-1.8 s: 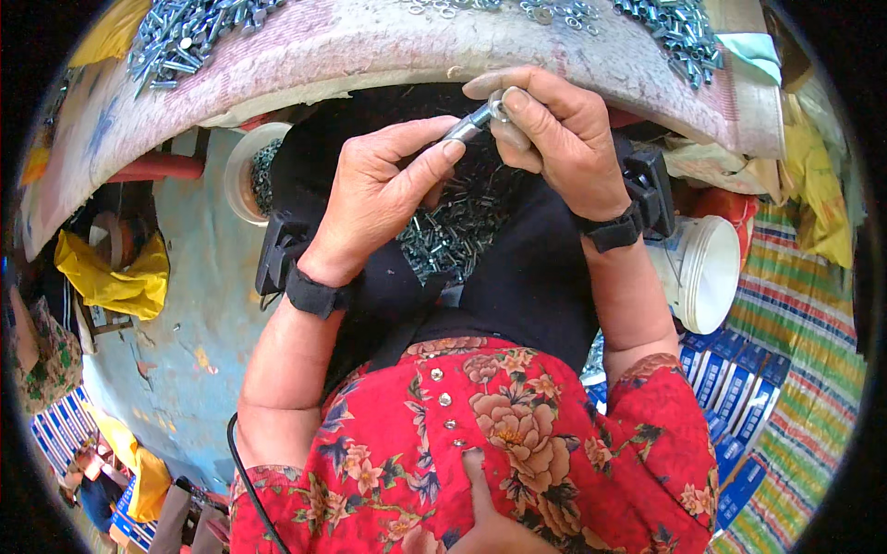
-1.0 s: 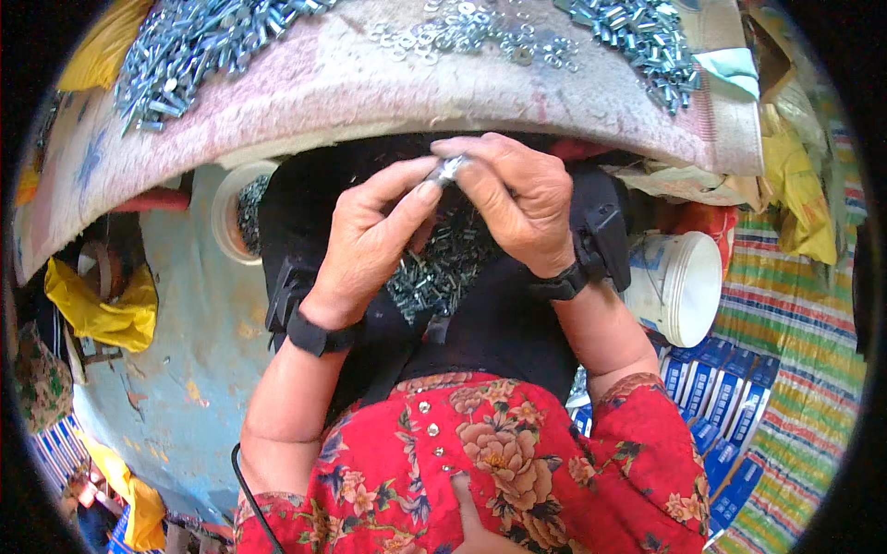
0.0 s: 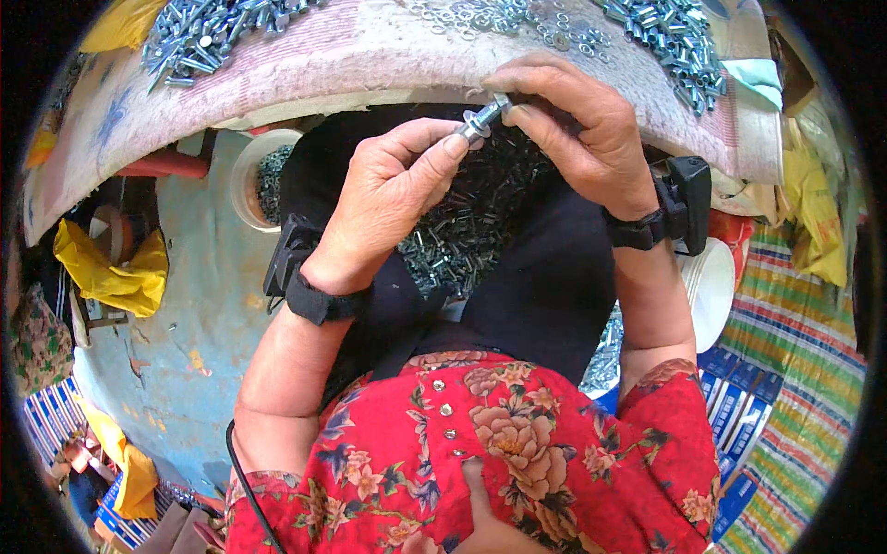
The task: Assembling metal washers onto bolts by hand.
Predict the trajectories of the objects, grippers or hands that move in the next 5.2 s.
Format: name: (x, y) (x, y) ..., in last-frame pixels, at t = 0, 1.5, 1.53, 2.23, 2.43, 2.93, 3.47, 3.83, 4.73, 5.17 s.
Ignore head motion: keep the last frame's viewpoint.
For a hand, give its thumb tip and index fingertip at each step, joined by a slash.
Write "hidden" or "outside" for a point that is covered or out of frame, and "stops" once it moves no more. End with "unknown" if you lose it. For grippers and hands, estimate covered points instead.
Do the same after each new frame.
steel bolt with sleeve: (478, 122) (492, 184) (488, 187) hidden hidden hidden hidden hidden hidden hidden
steel bolt: hidden hidden hidden hidden hidden (266, 101) (472, 130) (489, 149) (491, 149) (483, 178)
metal sleeve tube: hidden hidden hidden hidden hidden hidden (550, 101) (536, 131) (631, 103) (494, 174)
left hand: (461, 144)/(478, 145) (485, 196)/(488, 196) (490, 202)/(489, 197) (181, 89)/(193, 68) (183, 76)/(193, 66) (269, 111)/(274, 96) (466, 150)/(472, 137) (475, 169)/(479, 144) (469, 177)/(473, 146) (464, 195)/(471, 169)
right hand: (516, 114)/(505, 86) (510, 171)/(515, 166) (512, 169)/(520, 174) (529, 160)/(542, 165) (602, 121)/(610, 126) (607, 21)/(605, 13) (570, 98)/(557, 79) (551, 140)/(547, 111) (622, 103)/(601, 94) (521, 176)/(507, 159)

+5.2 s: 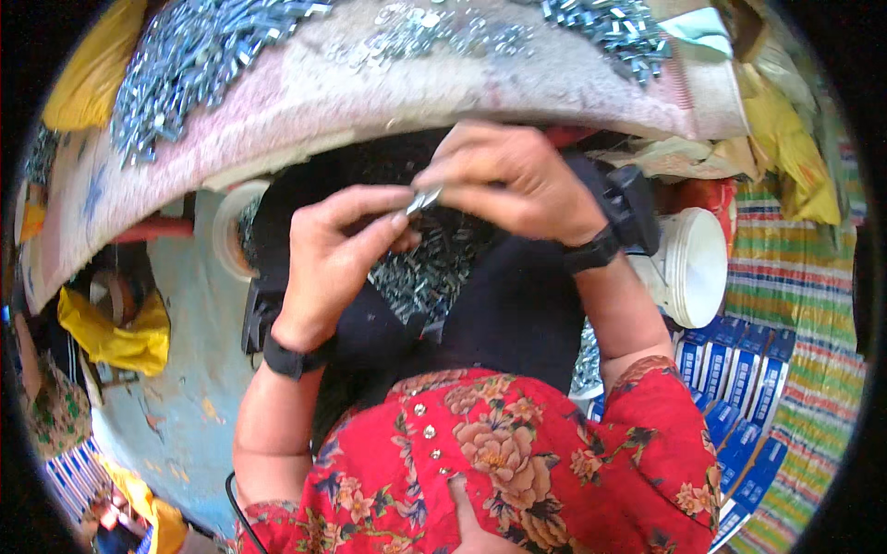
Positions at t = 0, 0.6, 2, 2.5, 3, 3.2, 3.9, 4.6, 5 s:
steel bolt: (419, 204) (409, 185) (377, 201) (389, 194) (406, 146) (417, 159) (445, 160) (402, 173) (406, 160)
metal sleeve tube: (425, 198) (406, 192) (374, 207) (386, 200) (403, 156) (415, 169) (437, 175) hidden hidden
flat metal washer: hidden hidden hidden hidden hidden hidden (444, 165) (402, 177) (406, 162)
left hand: (403, 223)/(407, 196) (405, 209)/(414, 193) (371, 218)/(381, 195) (383, 209)/(391, 189) (394, 167)/(409, 147) (409, 183)/(422, 156) (433, 194)/(447, 161) (398, 193)/(413, 177) (400, 181)/(416, 168)
right hand: (449, 195)/(431, 181) (500, 58)/(498, 51) outside outside (436, 89)/(411, 71) (444, 133)/(409, 110) (482, 154)/(487, 92) (536, 32)/(525, 13) (501, 41)/(486, 24)

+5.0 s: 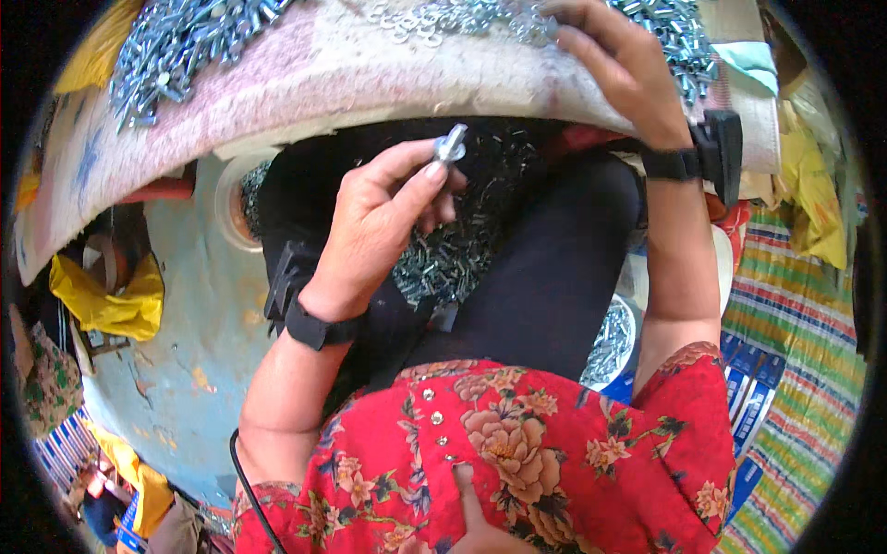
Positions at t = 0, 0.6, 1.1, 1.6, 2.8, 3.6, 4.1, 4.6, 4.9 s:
steel bolt: (449, 147) (467, 175) (446, 125) (459, 193) hidden hidden hidden hidden hidden
flat metal washer: (449, 150) (469, 175) (465, 183) (460, 191) hidden hidden hidden hidden hidden
small hex nut: hidden (486, 158) (452, 110) (483, 188) hidden hidden hidden hidden hidden
steel bolt: hidden hidden hidden hidden (207, 63) (380, 114) (417, 180) (431, 184) (408, 172)
metal sleeve tube: hidden hidden hidden hidden (630, 20) (484, 107) (452, 183) (429, 194) (410, 184)
left hand: (442, 170)/(458, 157) (463, 199)/(472, 174) (448, 187)/(458, 159) (446, 220)/(461, 206) (197, 66)/(186, 56) (348, 115)/(342, 105) (384, 183)/(403, 186) (420, 210)/(435, 176) (402, 188)/(420, 169)
right hand: (566, 35)/(551, 14) (480, 173)/(510, 157) (696, 315)/(578, 136) (473, 206)/(477, 182) (608, 22)/(621, 23) (507, 111)/(510, 86) (454, 188)/(463, 168) (437, 172)/(456, 169) (567, 47)/(566, 43)

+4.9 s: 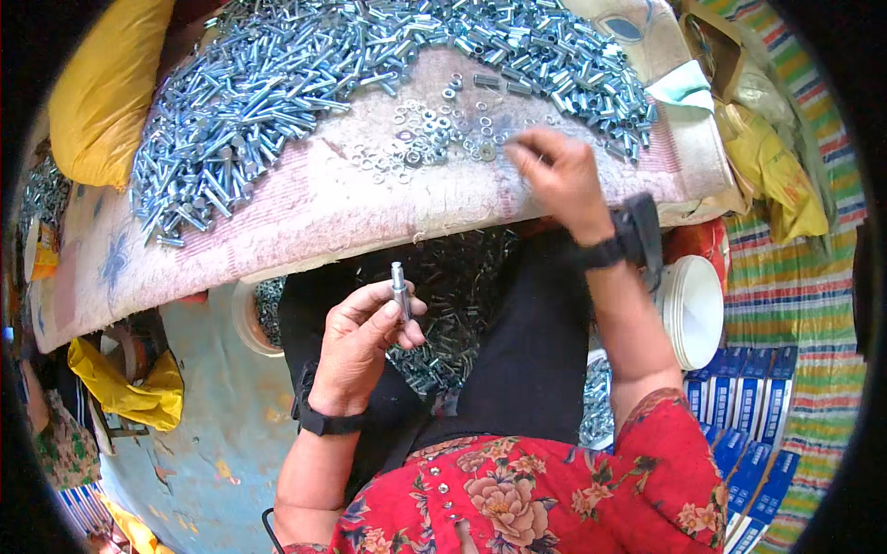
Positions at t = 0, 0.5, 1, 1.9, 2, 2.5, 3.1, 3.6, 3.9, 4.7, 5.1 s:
steel bolt: (399, 291) (380, 297) (394, 298) (411, 294) (421, 292) (443, 291) (415, 258) (409, 267) (434, 269) (429, 273) (445, 311)
metal sleeve tube: (402, 301) (382, 308) (396, 309) (409, 304) (420, 302) (441, 296) hidden hidden hidden hidden hidden
flat metal washer: hidden hidden hidden hidden hidden (448, 278) (414, 264) (408, 272) (431, 276) (430, 278) (444, 314)
small hex nut: hidden hidden hidden hidden hidden hidden hidden hidden (440, 252) (431, 261) (457, 312)
left hand: (396, 306)/(409, 287) (376, 305)/(388, 293) (388, 308)/(400, 297) (404, 308)/(416, 297) (414, 303)/(426, 294) (441, 306)/(448, 288) (415, 284)/(419, 263) (404, 290)/(412, 273) (424, 297)/(430, 278) (425, 315)/(430, 298) (439, 336)/(446, 319)
right hand: (511, 154)/(510, 148) (516, 80)/(512, 73) (474, 128)/(471, 116) (485, 120)/(487, 109) (483, 113)/(485, 106) (456, 275)/(436, 268) (437, 232)/(434, 210) (458, 156)/(453, 138) (456, 261)/(446, 243) (469, 472)/(415, 411) (457, 330)/(452, 306)

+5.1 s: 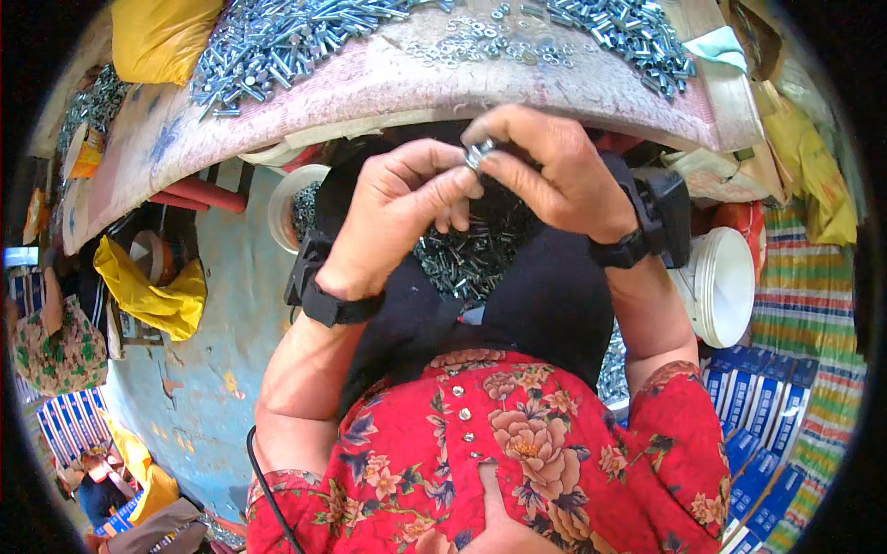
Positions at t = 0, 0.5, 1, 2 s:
left hand: (467, 177)/(476, 168) outside unknown
right hand: (484, 163)/(481, 140) outside/(682, 530) outside outside

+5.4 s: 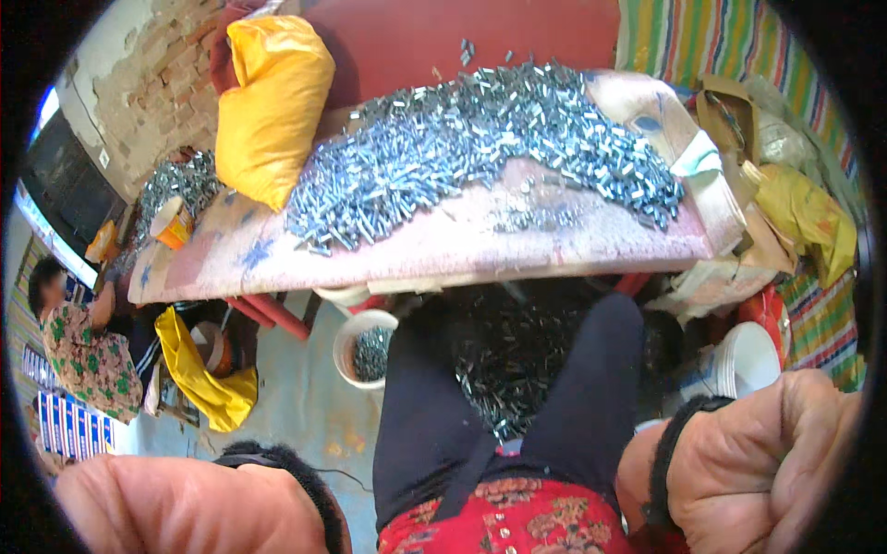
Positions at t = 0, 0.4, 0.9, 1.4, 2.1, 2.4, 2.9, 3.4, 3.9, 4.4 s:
steel bolt: hidden hidden hidden hidden hidden (415, 188) (490, 245) (496, 242) (513, 260) (503, 255)
metal sleeve tube: hidden hidden hidden hidden hidden hidden (541, 177) (542, 179) (528, 242) (507, 251)
left hand: (127, 503)/(134, 501) (160, 450)/(162, 444) unknown

